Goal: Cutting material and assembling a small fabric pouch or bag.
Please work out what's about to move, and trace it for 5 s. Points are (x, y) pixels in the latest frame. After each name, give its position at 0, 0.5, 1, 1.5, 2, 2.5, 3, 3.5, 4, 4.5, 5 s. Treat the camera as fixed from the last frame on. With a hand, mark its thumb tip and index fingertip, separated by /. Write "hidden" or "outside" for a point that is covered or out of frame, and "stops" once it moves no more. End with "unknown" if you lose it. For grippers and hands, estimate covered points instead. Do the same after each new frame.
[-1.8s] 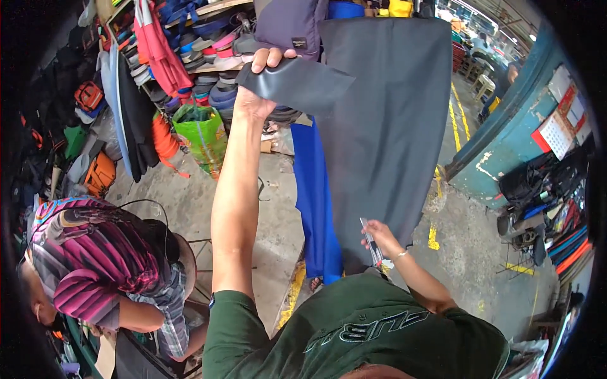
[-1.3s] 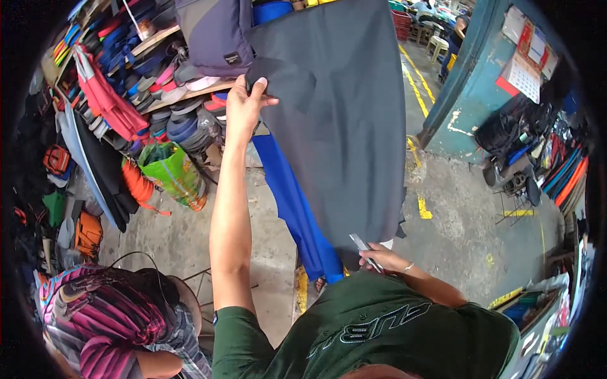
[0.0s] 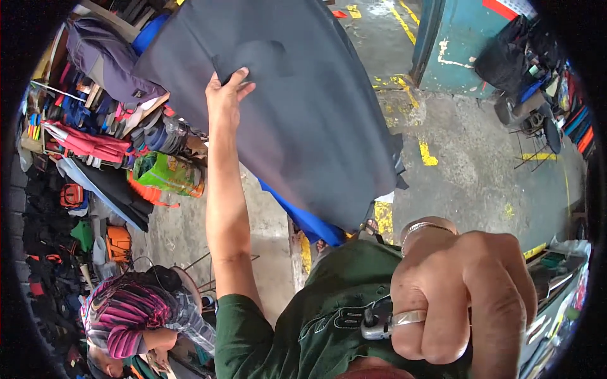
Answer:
small black fabric swatch: (251, 63) (252, 99) hidden hidden hidden (469, 306) (464, 316) (480, 363) (485, 375) (488, 363) (493, 352)
utility knife: (381, 317) (416, 190) (399, 310) (433, 353) (437, 378) outside outside outside outside outside outside
gray and black pouch with yellow piping: hidden hidden outside outside outside outside outside outside outside (467, 370) (467, 359)
left hand: (248, 69)/(243, 65) (239, 71)/(249, 71) (257, 182)/(280, 183) (397, 275)/(391, 266) (493, 291)/(487, 281) (466, 306)/(469, 302) (466, 317)/(468, 310) (483, 363)/(489, 359) (486, 378)/(497, 367) (490, 366)/(502, 352) (495, 352)/(508, 342)
right hand: (527, 351)/(498, 332) (440, 170)/(422, 179) (398, 313)/(395, 312) (426, 354)/(434, 355) outside outside outside outside outside outside outside/(474, 375)

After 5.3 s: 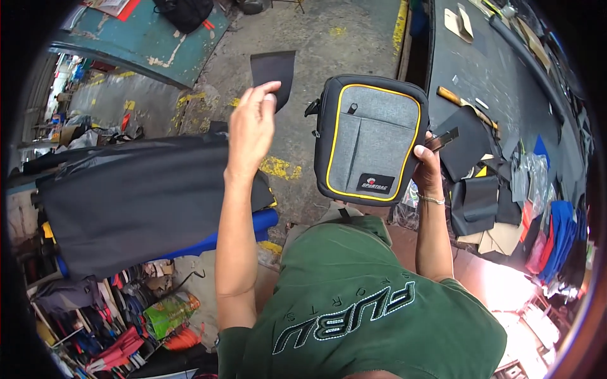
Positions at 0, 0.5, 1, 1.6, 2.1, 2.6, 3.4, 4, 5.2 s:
small black fabric swatch: (273, 76) (291, 94) (254, 103) (271, 108) (277, 104) (268, 104) (211, 100) (179, 125) hidden
utility knife: (438, 142) (410, 149) (445, 157) (472, 150) (459, 101) (474, 133) hidden hidden hidden
gray and black pouch with yellow piping: (371, 140) (341, 141) (310, 131) (323, 139) (325, 142) (320, 136) (279, 117) (284, 80) (259, 109)
wooden-handled hammer: (467, 106) (467, 106) (467, 106) (467, 106) (461, 104) (473, 138) stops
black fabric panel: (465, 140) (465, 140) (467, 136) (493, 151) (478, 154) stops
left hand: (281, 96)/(276, 82) (317, 132)/(303, 115) (287, 131)/(271, 118) (305, 138)/(287, 124) (309, 141)/(288, 124) (308, 136)/(281, 121) (234, 111)/(222, 102) (184, 125)/(177, 120) (248, 127)/(245, 127)
right hand: (421, 147)/(411, 128) (399, 149)/(397, 152) (444, 161)/(451, 157) (466, 148)/(474, 157) (467, 110)/(462, 96) (480, 142)/(476, 125) (312, 113)/(319, 89) (304, 75)/(311, 68) (271, 97)/(272, 79)

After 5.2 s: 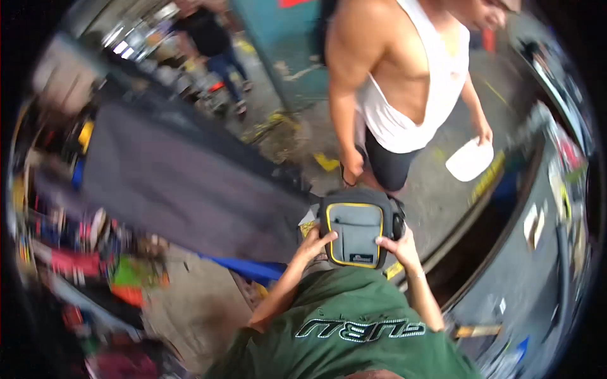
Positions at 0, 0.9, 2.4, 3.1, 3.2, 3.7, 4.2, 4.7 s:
small black fabric swatch: hidden hidden hidden hidden hidden hidden (383, 248) (362, 243)
utility knife: hidden (353, 275) (397, 300) (405, 304) (406, 308) (409, 324) (410, 337) (359, 356)
gray and black pouch with yellow piping: (357, 230) (268, 207) (350, 237) (382, 268) (382, 271) (393, 289) (400, 306) (365, 324)
left hand: (336, 234)/(330, 222) (267, 197)/(283, 194) (319, 216)/(338, 216) (362, 248)/(365, 234) (364, 251)/(368, 242) (378, 271)/(381, 264) (374, 253)/(378, 246) (359, 244)/(367, 229)
right hand: (377, 241)/(385, 218) (344, 285)/(351, 278) (396, 298)/(394, 281) (382, 307)/(408, 288) (379, 312)/(411, 295) (397, 325)/(411, 311) (398, 330)/(406, 321) (354, 343)/(355, 341)

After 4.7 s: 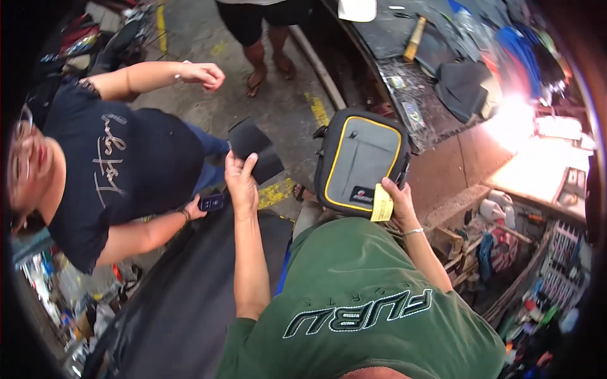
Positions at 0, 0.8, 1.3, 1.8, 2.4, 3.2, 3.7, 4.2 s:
small black fabric swatch: (255, 150) (250, 151) (290, 149) (335, 148) (378, 145) (401, 153) (401, 164) (399, 176)
utility knife: (402, 178) (404, 166) (414, 161) hidden hidden hidden hidden hidden
gray and black pouch with yellow piping: (362, 163) (359, 153) (374, 147) (390, 147) (405, 141) (416, 146) (426, 145) (426, 163)
left hand: (254, 155)/(240, 141) (246, 155)/(245, 152) (286, 153)/(285, 147) (333, 151)/(332, 145) (378, 154)/(377, 148) (399, 162)/(396, 156) (399, 173)/(396, 166) (394, 183)/(394, 178)
right hand: (384, 181)/(382, 178) (386, 172)/(383, 165) (397, 166)/(393, 156) (412, 166)/(407, 158) (423, 162)/(418, 156) (435, 165)/(431, 159) (442, 167)/(436, 160) (438, 189)/(434, 183)

